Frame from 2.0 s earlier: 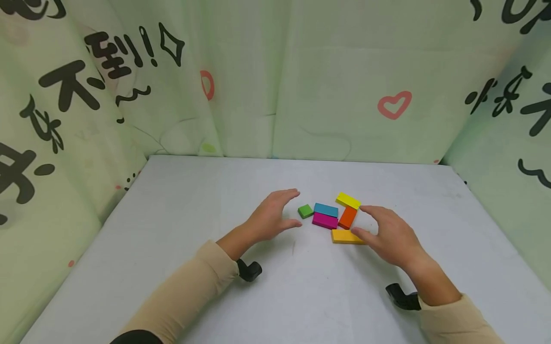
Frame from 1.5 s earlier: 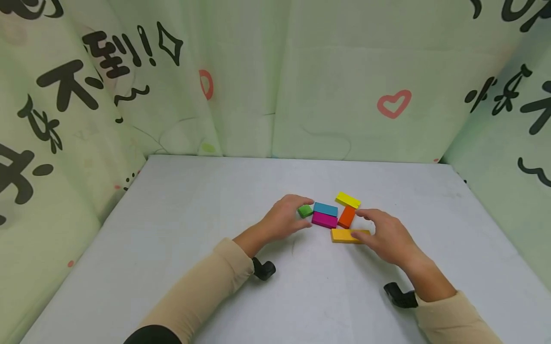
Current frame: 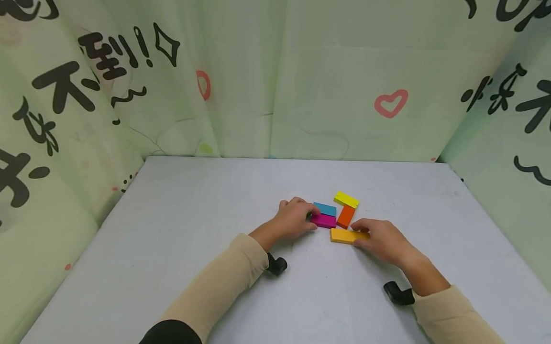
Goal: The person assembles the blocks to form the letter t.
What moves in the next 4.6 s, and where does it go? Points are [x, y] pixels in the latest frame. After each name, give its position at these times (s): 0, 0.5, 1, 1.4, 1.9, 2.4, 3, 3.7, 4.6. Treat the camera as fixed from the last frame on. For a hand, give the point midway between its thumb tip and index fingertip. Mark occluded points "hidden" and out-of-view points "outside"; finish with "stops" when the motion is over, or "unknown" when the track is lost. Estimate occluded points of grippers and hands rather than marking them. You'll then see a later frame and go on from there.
long amber block: [349, 236] [350, 240] [350, 244] [350, 246] [351, 250] stops
right hand: [357, 235] [358, 240] [356, 240] [352, 238] [349, 238] [346, 242] [348, 246] stops

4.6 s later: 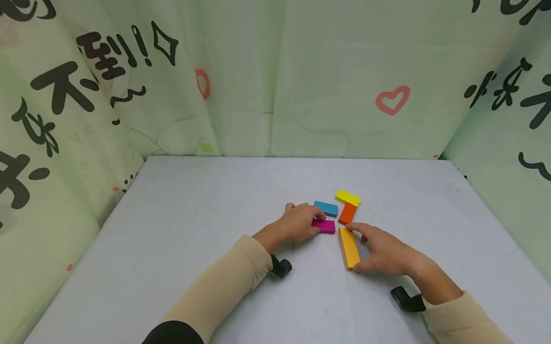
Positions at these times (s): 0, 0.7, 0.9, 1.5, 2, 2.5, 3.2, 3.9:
long amber block: [350, 248] [344, 258] [343, 259] [340, 264] stops
magenta block: [324, 226] [320, 228] [319, 230] [318, 234] [322, 237] [325, 237] stops
left hand: [329, 224] [325, 226] [324, 228] [323, 232] [326, 235] [329, 236] [331, 236] [333, 239]
right hand: [352, 246] [348, 253] [346, 256] [343, 259] stops

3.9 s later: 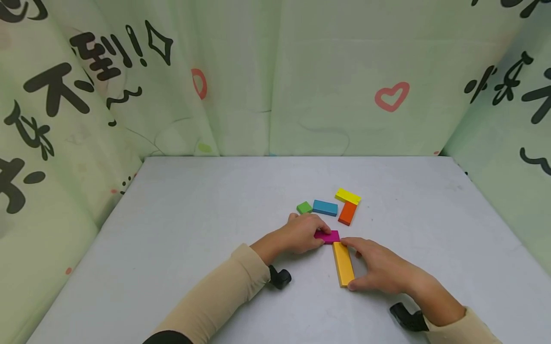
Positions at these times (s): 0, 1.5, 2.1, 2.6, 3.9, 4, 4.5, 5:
red-orange block: [348, 213] [348, 213] [347, 214] [348, 215] [352, 223] [351, 223] [352, 227] [353, 233]
left hand: [333, 238] [335, 242] [337, 244] [341, 250] stops
right hand: [347, 261] [354, 236] [355, 222] [355, 223] [354, 221] [354, 222] [355, 226] [355, 232]

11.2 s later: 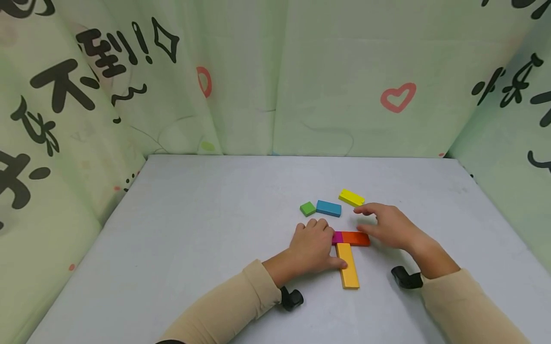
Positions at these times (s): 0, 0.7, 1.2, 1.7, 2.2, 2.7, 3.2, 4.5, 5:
bright yellow block: [351, 198] [351, 198] [349, 201] [347, 203] [332, 204] [328, 204] [334, 203] [339, 214] [338, 215]
blue block: [329, 208] [329, 208] [329, 208] [329, 208] [316, 209] [310, 209] stops
small green block: [307, 208] [307, 208] [307, 208] [307, 208] [297, 210] [292, 209] stops
right hand: [360, 219] [358, 202] [356, 202] [353, 201] [338, 203] [335, 203] [340, 202] [345, 212] [343, 214]

